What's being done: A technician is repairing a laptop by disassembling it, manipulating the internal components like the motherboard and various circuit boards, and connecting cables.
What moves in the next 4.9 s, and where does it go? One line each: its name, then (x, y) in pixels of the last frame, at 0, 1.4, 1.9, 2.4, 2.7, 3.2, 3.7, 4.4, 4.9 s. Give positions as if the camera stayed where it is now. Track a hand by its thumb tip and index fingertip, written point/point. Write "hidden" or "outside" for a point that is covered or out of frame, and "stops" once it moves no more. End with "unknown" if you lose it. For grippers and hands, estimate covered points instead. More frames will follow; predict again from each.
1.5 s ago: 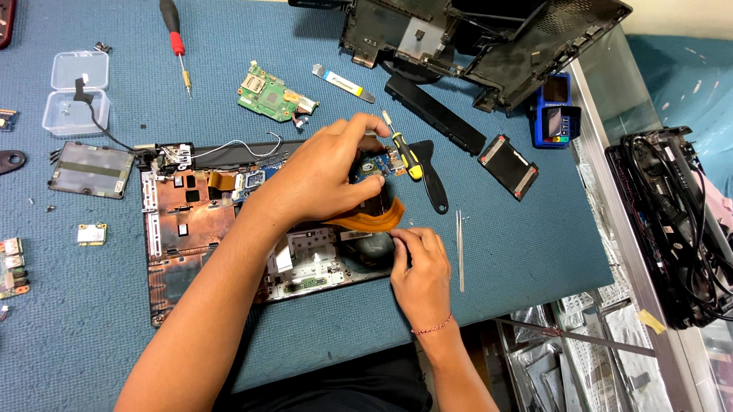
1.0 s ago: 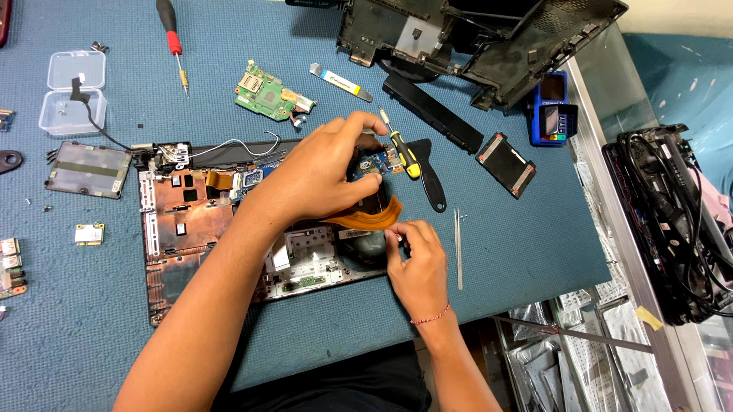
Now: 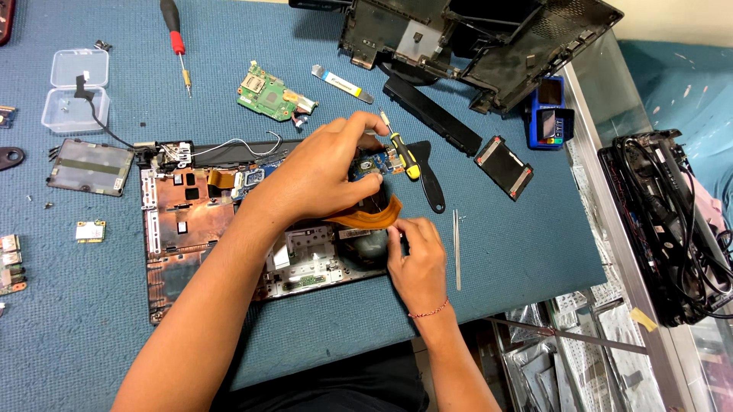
blue laptop motherboard with orange ribbon cables: (366, 168) (367, 169) (367, 170) (370, 171) (370, 173) (369, 173) (370, 173) (290, 183) (298, 195)
left hand: (377, 182)/(383, 133) (377, 184)/(383, 136) (376, 184)/(383, 137) (378, 188)/(383, 140) (378, 189)/(384, 141) (378, 191)/(384, 141) (379, 193)/(385, 140) (379, 209)/(390, 153) (370, 228)/(384, 187)
right hand: (391, 227)/(393, 228) (391, 232)/(389, 232) (391, 241)/(386, 238) (397, 246)/(391, 245) (393, 249)/(389, 248) (389, 243)/(387, 236) (391, 231)/(394, 234) (392, 239)/(387, 217) (393, 242)/(388, 228)

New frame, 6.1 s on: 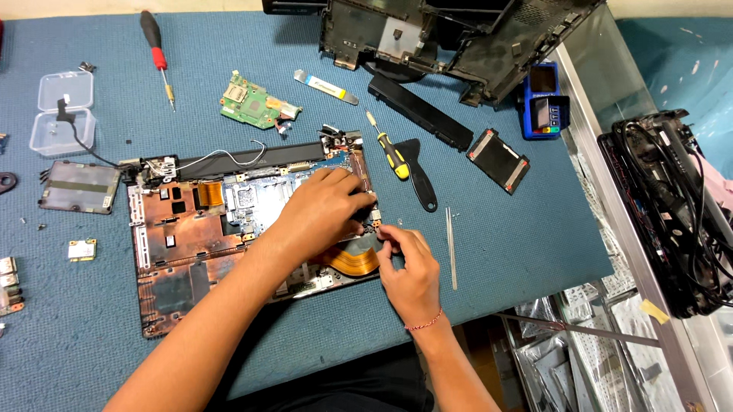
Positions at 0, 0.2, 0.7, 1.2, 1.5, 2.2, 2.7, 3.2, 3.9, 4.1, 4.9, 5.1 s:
blue laptop motherboard with orange ribbon cables: (284, 200) (284, 200) (280, 199) (275, 198) (275, 197) (275, 198) (276, 198) (276, 199) (281, 200) (283, 201) (288, 185) (307, 200)
left hand: (360, 231)/(365, 203) (360, 231)/(366, 203) (359, 228)/(368, 197) (360, 223)/(365, 190) (359, 223)/(365, 188) (358, 226)/(365, 191) (358, 227)/(367, 193) (358, 226)/(365, 192) (357, 230)/(363, 216) (357, 229)/(362, 214) (334, 231)/(349, 204) (316, 236)/(313, 194)
right hand: (388, 242)/(379, 228) (391, 239)/(379, 225) (382, 234)/(379, 229) (379, 233)/(381, 228) (376, 233)/(374, 231) (380, 235)/(374, 232) (384, 232)/(380, 231) (381, 231)/(381, 233) (390, 256)/(377, 238) (386, 255)/(376, 235) (389, 236)/(387, 217) (376, 227)/(376, 214)

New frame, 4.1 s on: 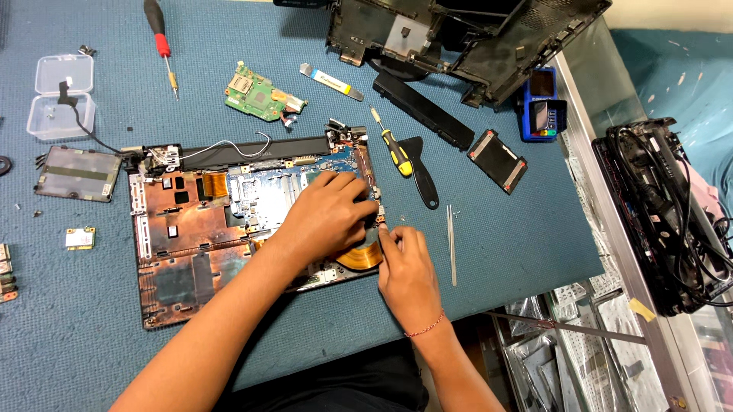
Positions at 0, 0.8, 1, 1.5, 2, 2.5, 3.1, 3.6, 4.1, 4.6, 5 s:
blue laptop motherboard with orange ribbon cables: (286, 195) (294, 178) (312, 196) stops
green card reader board with metal slot: (260, 96) (260, 96) (260, 96) (260, 96) (260, 96) (260, 96) (260, 96) (260, 96) (258, 92) (235, 76) (222, 120)
left hand: (362, 225)/(367, 210) (342, 225)/(357, 199) (323, 230)/(320, 188) (279, 222)/(280, 184) (259, 225)/(250, 190) (160, 188)/(156, 169) (207, 201)/(200, 182) (213, 195)/(207, 180) (204, 198)/(186, 182) (177, 182)/(146, 147) (163, 180)/(131, 143)
right hand: (390, 251)/(380, 231) (395, 232)/(394, 213) (382, 223)/(382, 210) (386, 191)/(384, 178) (327, 187)/(322, 172) (319, 195)/(313, 174) (318, 189)/(314, 171) (320, 185)/(315, 170) (250, 124)/(254, 56) (237, 41)/(201, 73) (233, 89)/(176, 119)

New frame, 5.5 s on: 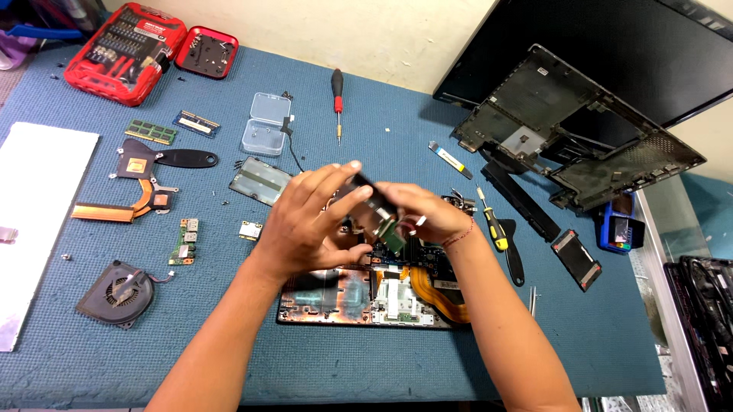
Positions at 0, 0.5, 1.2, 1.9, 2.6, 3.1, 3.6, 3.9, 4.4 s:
green card reader board with metal slot: (373, 209) (347, 226) (349, 208) (349, 219) (354, 216) (331, 221) (321, 209) (327, 215) (343, 211)
left hand: (376, 246)/(371, 188) (347, 238)/(344, 192) (358, 228)/(368, 204) (361, 240)/(367, 217) (360, 237)/(368, 207) (333, 233)/(332, 188) (336, 231)/(337, 179) (327, 237)/(342, 193) (352, 229)/(371, 192)
right hand: (402, 189)/(372, 200) (388, 175)/(362, 184) (378, 218)/(376, 225) (376, 217)/(372, 228) (380, 210)/(378, 225) (365, 210)/(359, 211) (364, 232)/(364, 207) (362, 227)/(362, 209) (348, 232)/(353, 187)

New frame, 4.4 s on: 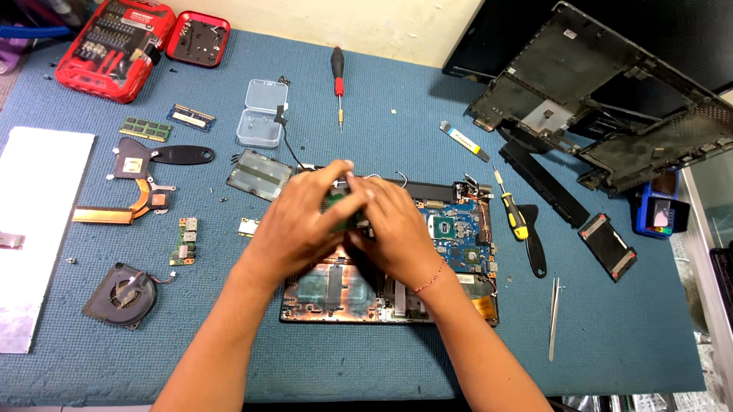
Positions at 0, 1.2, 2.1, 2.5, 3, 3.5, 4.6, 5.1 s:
green card reader board with metal slot: (341, 206) (411, 210) (401, 216) (400, 209) (405, 205) (395, 209) (408, 184) (400, 178)
left hand: (351, 226)/(367, 187) (360, 221)/(362, 208) (365, 221)/(370, 216) (367, 221)/(375, 217) (367, 219)/(373, 215) (365, 216)/(373, 212) (363, 222)/(355, 197) (366, 234)/(359, 196)
right hand: (348, 228)/(350, 181) (403, 234)/(434, 179) (387, 243)/(418, 180) (391, 239)/(411, 172) (399, 237)/(416, 168) (391, 244)/(396, 171) (400, 207)/(422, 140) (367, 194)/(403, 137)

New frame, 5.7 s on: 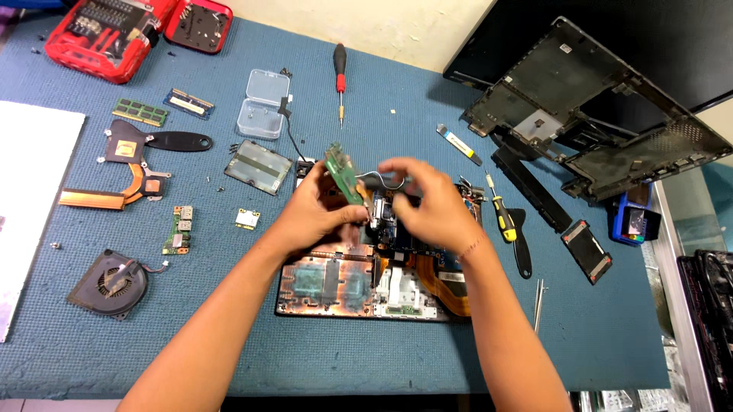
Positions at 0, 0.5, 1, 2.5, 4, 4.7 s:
blue laptop motherboard with orange ribbon cables: (410, 239) (410, 239) (410, 239) (410, 239) (442, 227) (435, 241)
green card reader board with metal slot: (344, 177) (339, 167) (322, 159) (409, 212) (465, 192) (436, 197)
left hand: (366, 221)/(349, 166) (352, 187)/(340, 162) (358, 182)/(324, 155) (371, 217)/(372, 193) (387, 206)/(386, 188) (396, 219)/(385, 196)
right hand: (400, 197)/(383, 167) (369, 219)/(369, 192) (372, 210)/(370, 196) (424, 213)/(428, 193) (475, 195)/(493, 169) (446, 186)/(450, 151)

